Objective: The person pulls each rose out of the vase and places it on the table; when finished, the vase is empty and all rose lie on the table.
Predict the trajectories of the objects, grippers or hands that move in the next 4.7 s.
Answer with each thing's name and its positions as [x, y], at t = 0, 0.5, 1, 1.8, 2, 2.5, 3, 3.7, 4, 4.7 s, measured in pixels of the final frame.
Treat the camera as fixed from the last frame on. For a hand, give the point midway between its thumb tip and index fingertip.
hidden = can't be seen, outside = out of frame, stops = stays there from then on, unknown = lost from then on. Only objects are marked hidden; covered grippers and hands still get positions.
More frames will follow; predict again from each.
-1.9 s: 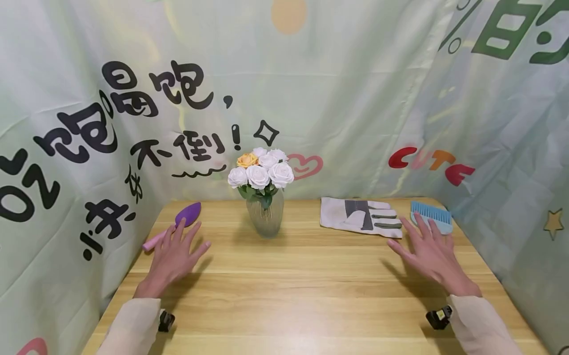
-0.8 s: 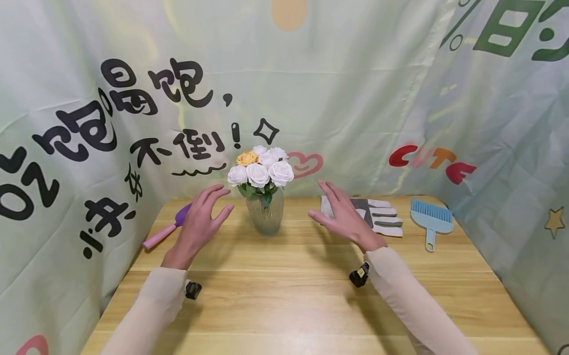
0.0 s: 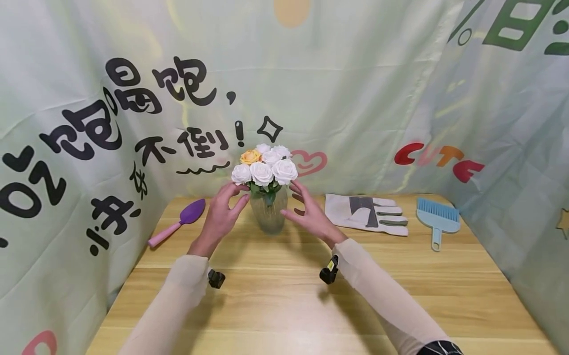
white rose: [242, 175] [245, 174] [245, 174] [236, 166] [237, 167] [223, 158] [235, 166] [230, 165] [220, 157] [199, 146]
left hand: [253, 194] [258, 188] [261, 188] [255, 179] [256, 181] [245, 173] [251, 181] [248, 178] [242, 169] [226, 157]

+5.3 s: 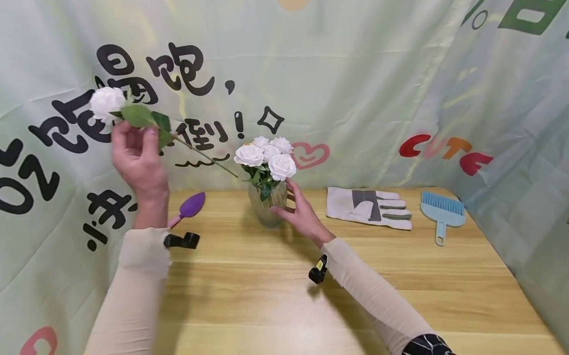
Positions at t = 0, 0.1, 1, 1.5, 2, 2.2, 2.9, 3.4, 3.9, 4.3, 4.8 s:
white rose: [108, 104] [100, 107] [187, 205] [191, 228] stops
white rose: [249, 155] [249, 155] [249, 155] [249, 155] [249, 155] [249, 155] [249, 155] [249, 155] [254, 155] [255, 155] [228, 139]
left hand: [152, 121] [143, 125] [194, 224] [198, 243] [197, 246] [197, 246] [197, 210] [244, 184] [258, 178] [262, 175] [245, 159]

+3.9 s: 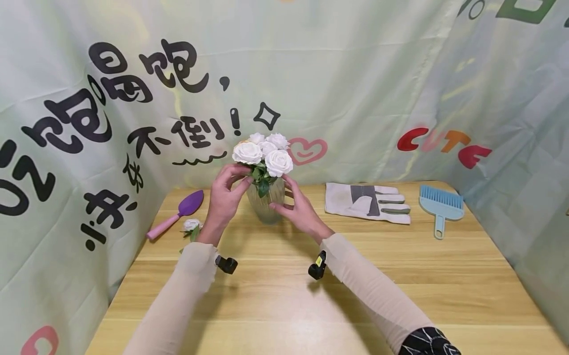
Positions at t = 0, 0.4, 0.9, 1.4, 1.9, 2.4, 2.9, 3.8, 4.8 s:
white rose: [247, 153] [249, 152] [222, 136] [156, 96] [151, 125] [204, 180] [221, 208] [226, 221] hidden
left hand: [255, 176] [259, 172] [241, 157] [191, 121] [178, 148] [217, 199] [231, 225] [229, 231] [253, 186]

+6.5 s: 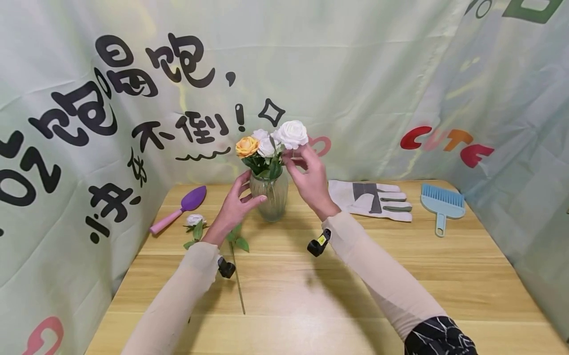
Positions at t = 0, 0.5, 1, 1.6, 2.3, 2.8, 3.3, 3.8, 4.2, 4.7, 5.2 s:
white rose: [291, 135] [335, 84] [390, 83] [326, 169] [300, 209] stops
white rose: [267, 147] [267, 147] [267, 147] [267, 147] [267, 147] [267, 147] [267, 147] [267, 147] [270, 149] [276, 140] [296, 119]
right hand: [288, 156] [319, 110] [367, 113] [325, 192] [304, 229] [304, 232] [305, 185] [279, 176] [274, 171] [277, 159] [294, 139]

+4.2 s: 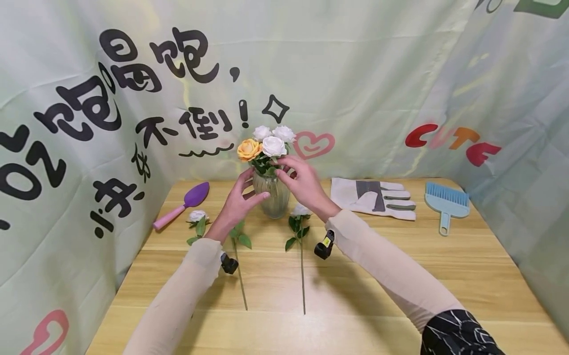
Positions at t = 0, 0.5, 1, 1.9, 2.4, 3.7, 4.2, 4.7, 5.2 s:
white rose: [274, 146] [281, 137] [300, 115] [406, 70] [365, 149] [331, 213] stops
right hand: [277, 168] [280, 156] [299, 136] [389, 96] [367, 169] [334, 233] [337, 227] [333, 180] [298, 158]

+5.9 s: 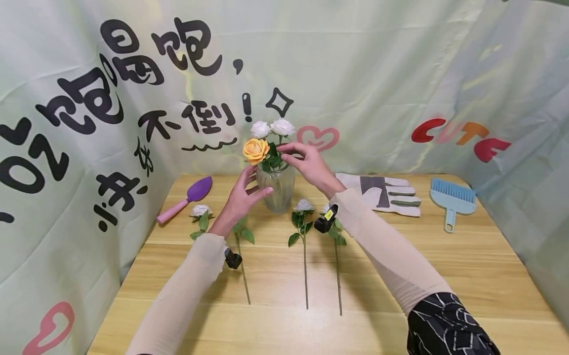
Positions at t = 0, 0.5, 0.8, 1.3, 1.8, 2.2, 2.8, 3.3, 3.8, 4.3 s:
white rose: [283, 127] [290, 119] [305, 104] [354, 55] [427, 53] [426, 125] [391, 197] [370, 214] stops
right hand: [283, 152] [287, 143] [295, 129] [333, 87] [404, 84] [416, 149] [393, 218] [375, 233] [375, 231] [382, 192]

